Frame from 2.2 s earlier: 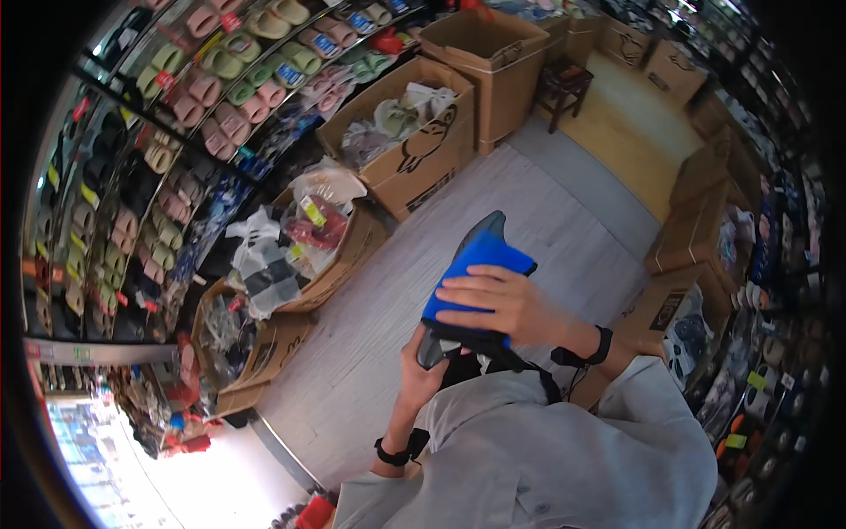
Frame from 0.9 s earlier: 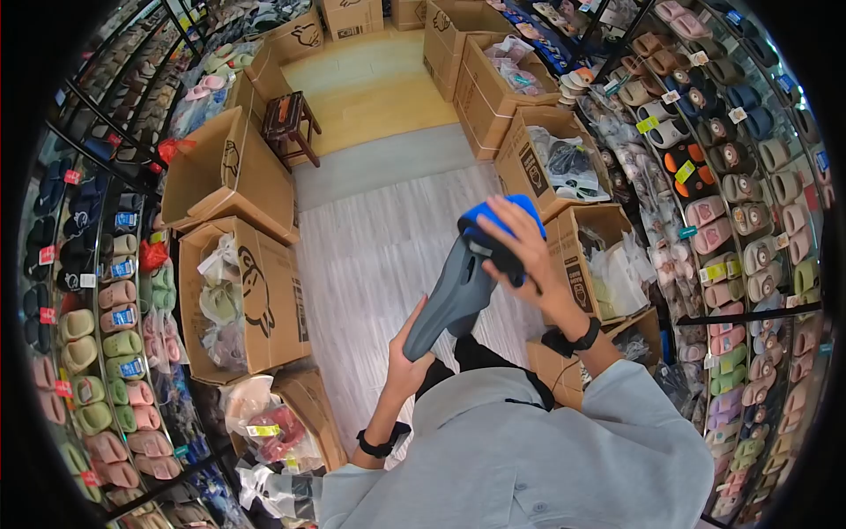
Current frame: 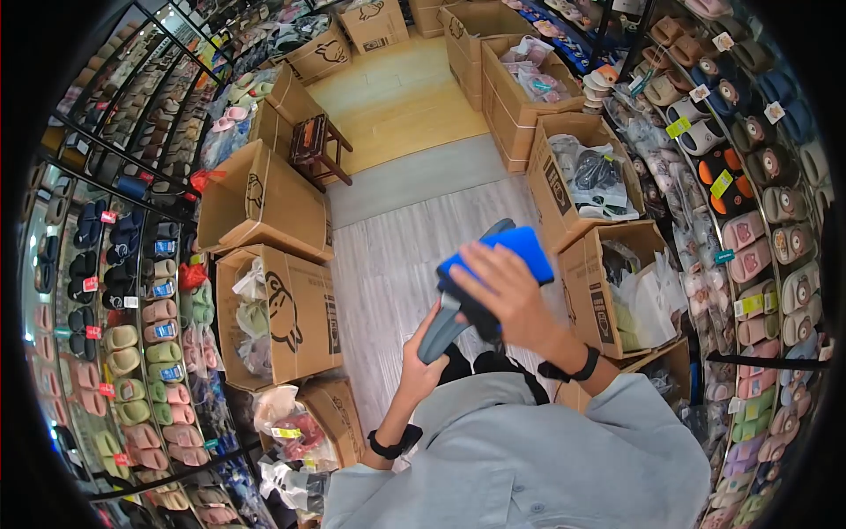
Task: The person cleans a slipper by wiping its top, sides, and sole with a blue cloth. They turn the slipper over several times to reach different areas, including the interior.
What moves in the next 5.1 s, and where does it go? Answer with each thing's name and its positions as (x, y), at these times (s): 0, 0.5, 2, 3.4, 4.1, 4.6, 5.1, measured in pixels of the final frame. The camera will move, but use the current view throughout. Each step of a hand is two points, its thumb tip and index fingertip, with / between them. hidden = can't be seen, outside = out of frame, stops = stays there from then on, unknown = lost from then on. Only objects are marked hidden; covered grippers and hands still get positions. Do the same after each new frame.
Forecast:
gray-blue slippers tied with string: (447, 321) (465, 260) (447, 103) (446, 114) (413, 84) (388, 78) (376, 89)
blue cloth with black trim: (497, 271) (518, 199) (437, 106) (478, 73) (435, 44) (357, 89) (390, 52)
left hand: (442, 360)/(440, 309) (435, 311)/(446, 255) (427, 167)/(420, 136) (442, 128)/(449, 108) (388, 114)/(396, 86) (369, 116)/(365, 107) (361, 119)/(361, 97)
right hand: (466, 312)/(456, 267) (492, 229)/(489, 187) (431, 139)/(406, 108) (465, 96)/(451, 66) (427, 52)/(429, 36) (351, 106)/(334, 97) (386, 59)/(385, 45)

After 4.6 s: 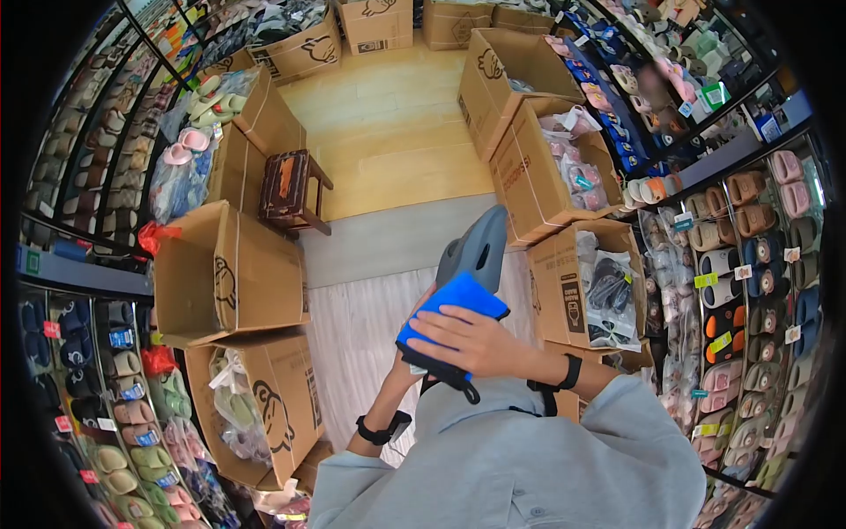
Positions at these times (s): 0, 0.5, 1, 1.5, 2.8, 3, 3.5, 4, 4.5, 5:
gray-blue slippers tied with string: (476, 258) (450, 264) (531, 245) (610, 303) (648, 387) (661, 385) (678, 375) (655, 394) (649, 397) (664, 361)
blue cloth with black trim: (452, 324) (489, 206) (520, 282) (667, 284) (695, 392) (702, 384) (668, 406) (702, 407) (698, 409) (653, 391)
left hand: (454, 350)/(431, 295) (428, 325)/(425, 272) (490, 306)/(493, 261) (565, 346)/(589, 298) (628, 403)/(654, 370) (627, 408)/(653, 375) (638, 414)/(653, 370) (637, 409)/(662, 385) (626, 410)/(655, 381) (620, 400)/(637, 352)
right hand: (442, 357)/(413, 339) (479, 218)/(480, 183) (502, 318)/(491, 285) (671, 283)/(668, 263) (674, 404)/(692, 384) (700, 383)/(708, 368) (642, 427)/(664, 404) (686, 406)/(706, 392) (678, 411)/(700, 395) (622, 417)/(643, 388)

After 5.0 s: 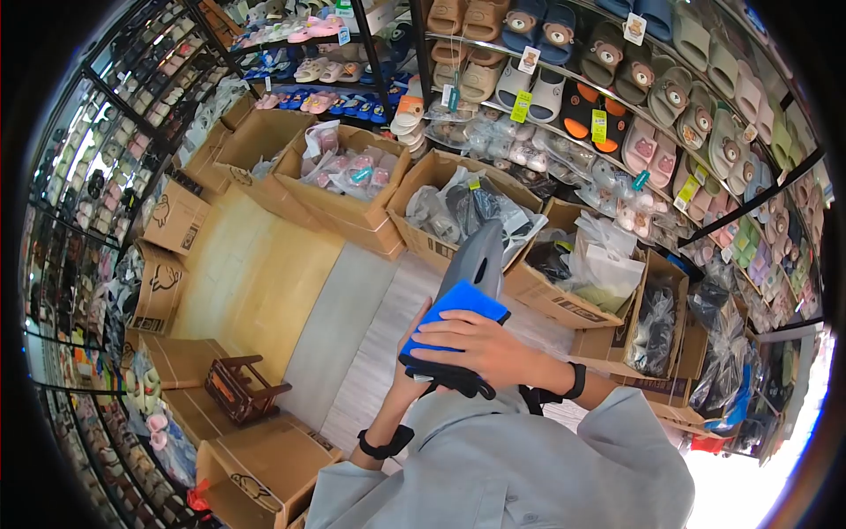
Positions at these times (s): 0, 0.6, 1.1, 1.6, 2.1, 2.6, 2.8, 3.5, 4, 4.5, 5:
gray-blue slippers tied with string: (473, 267) (435, 265) (454, 291) (544, 243) (573, 253) (602, 230) (587, 250) (567, 217) (591, 162) (569, 161) (592, 161)
blue cloth with black trim: (453, 331) (434, 290) (507, 256) (532, 280) (634, 230) (613, 252) (650, 224) (628, 200) (578, 163) (614, 143) (586, 155)
left hand: (458, 354)/(427, 300) (400, 343)/(397, 296) (420, 337)/(429, 285) (481, 311)/(496, 259) (529, 288)/(545, 240) (552, 291)/(560, 245) (548, 284)/(564, 241) (555, 234)/(569, 201) (549, 196)/(557, 162) (531, 178)/(550, 152) (548, 208)/(545, 182)
right hand: (444, 385)/(415, 353) (407, 327)/(395, 288) (483, 285)/(483, 246) (505, 324)/(500, 278) (621, 234)/(636, 208) (594, 288)/(595, 251) (633, 231)/(644, 204) (595, 219)/(610, 183) (554, 181)/(555, 146) (599, 146)/(612, 130) (571, 177)/(563, 141)

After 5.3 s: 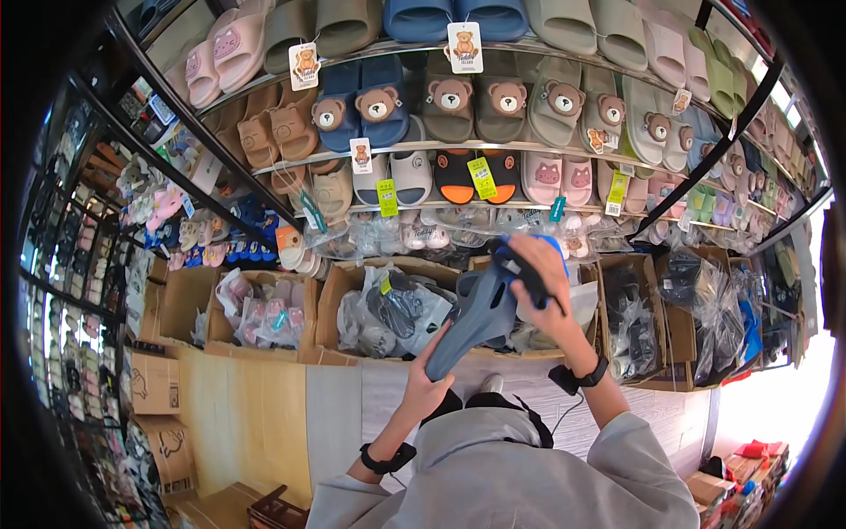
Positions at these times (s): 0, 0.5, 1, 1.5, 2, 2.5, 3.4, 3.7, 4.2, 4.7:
gray-blue slippers tied with string: (476, 315) (483, 302) (474, 291) (447, 316) (440, 307) (427, 294) (425, 314) (424, 308) (436, 297) (436, 337)
blue cloth with black trim: (531, 268) (517, 320) (497, 330) (507, 282) (499, 285) (475, 320) (500, 324) (495, 328) (491, 323) (494, 341)
left hand: (447, 376)/(448, 323) (467, 377)/(458, 325) (439, 367)/(437, 309) (423, 367)/(428, 310) (413, 371)/(413, 314) (412, 369)/(401, 317) (390, 356)/(387, 332) (389, 338)/(402, 322) (453, 347)/(451, 345) (404, 328)/(401, 336)
right hand: (508, 284)/(512, 242) (502, 374)/(482, 339) (470, 376)/(457, 339) (478, 303)/(482, 259) (484, 288)/(494, 251) (453, 354)/(455, 316) (507, 285)/(489, 289) (505, 286)/(481, 295) (509, 286)/(490, 288) (485, 314)/(485, 302)

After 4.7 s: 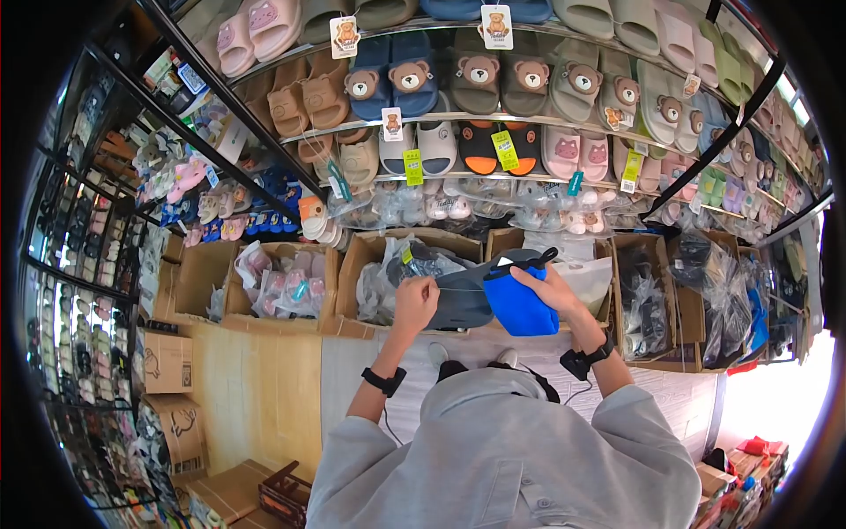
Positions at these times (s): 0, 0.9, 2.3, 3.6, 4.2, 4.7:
gray-blue slippers tied with string: (465, 294) (456, 309) (466, 303) (503, 302) (440, 271) (422, 260)
blue cloth with black trim: (521, 298) (513, 296) (535, 289) (553, 271) (481, 258) (426, 277)
left hand: (434, 285)/(431, 293) (440, 294)/(440, 299) (434, 319)/(436, 311) (490, 325)/(480, 300) (430, 301)/(420, 275) (402, 299)/(394, 270)
right hand: (513, 270)/(511, 261) (509, 257)/(496, 270) (529, 269)/(531, 263) (537, 289)/(535, 258) (470, 298)/(456, 264) (414, 319)/(399, 285)

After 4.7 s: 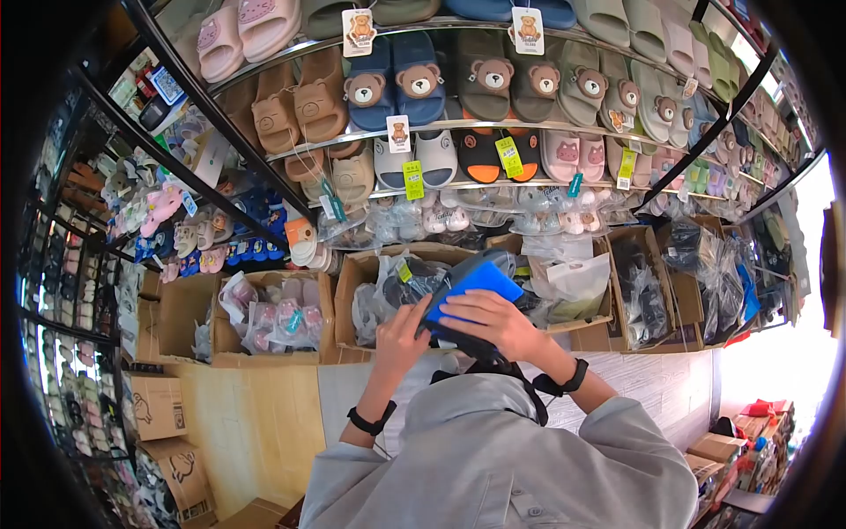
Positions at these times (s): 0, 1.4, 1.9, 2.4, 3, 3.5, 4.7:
gray-blue slippers tied with string: (456, 282) (426, 324) (431, 322) (414, 342) (405, 333) (430, 320) (469, 309)
blue cloth with black trim: (473, 302) (464, 320) (497, 308) (493, 346) (470, 351) (490, 341) (506, 350)
left hand: (437, 326)/(428, 296) (422, 350)/(407, 325) (406, 354)/(391, 333) (395, 367)/(385, 341) (377, 361)/(362, 343) (410, 347)/(394, 325) (430, 350)/(442, 342)
right hand: (464, 348)/(446, 314) (452, 366)/(433, 332) (495, 291)/(500, 292) (476, 351)/(478, 327) (456, 349)/(446, 321) (491, 316)/(479, 299) (494, 338)/(499, 326)

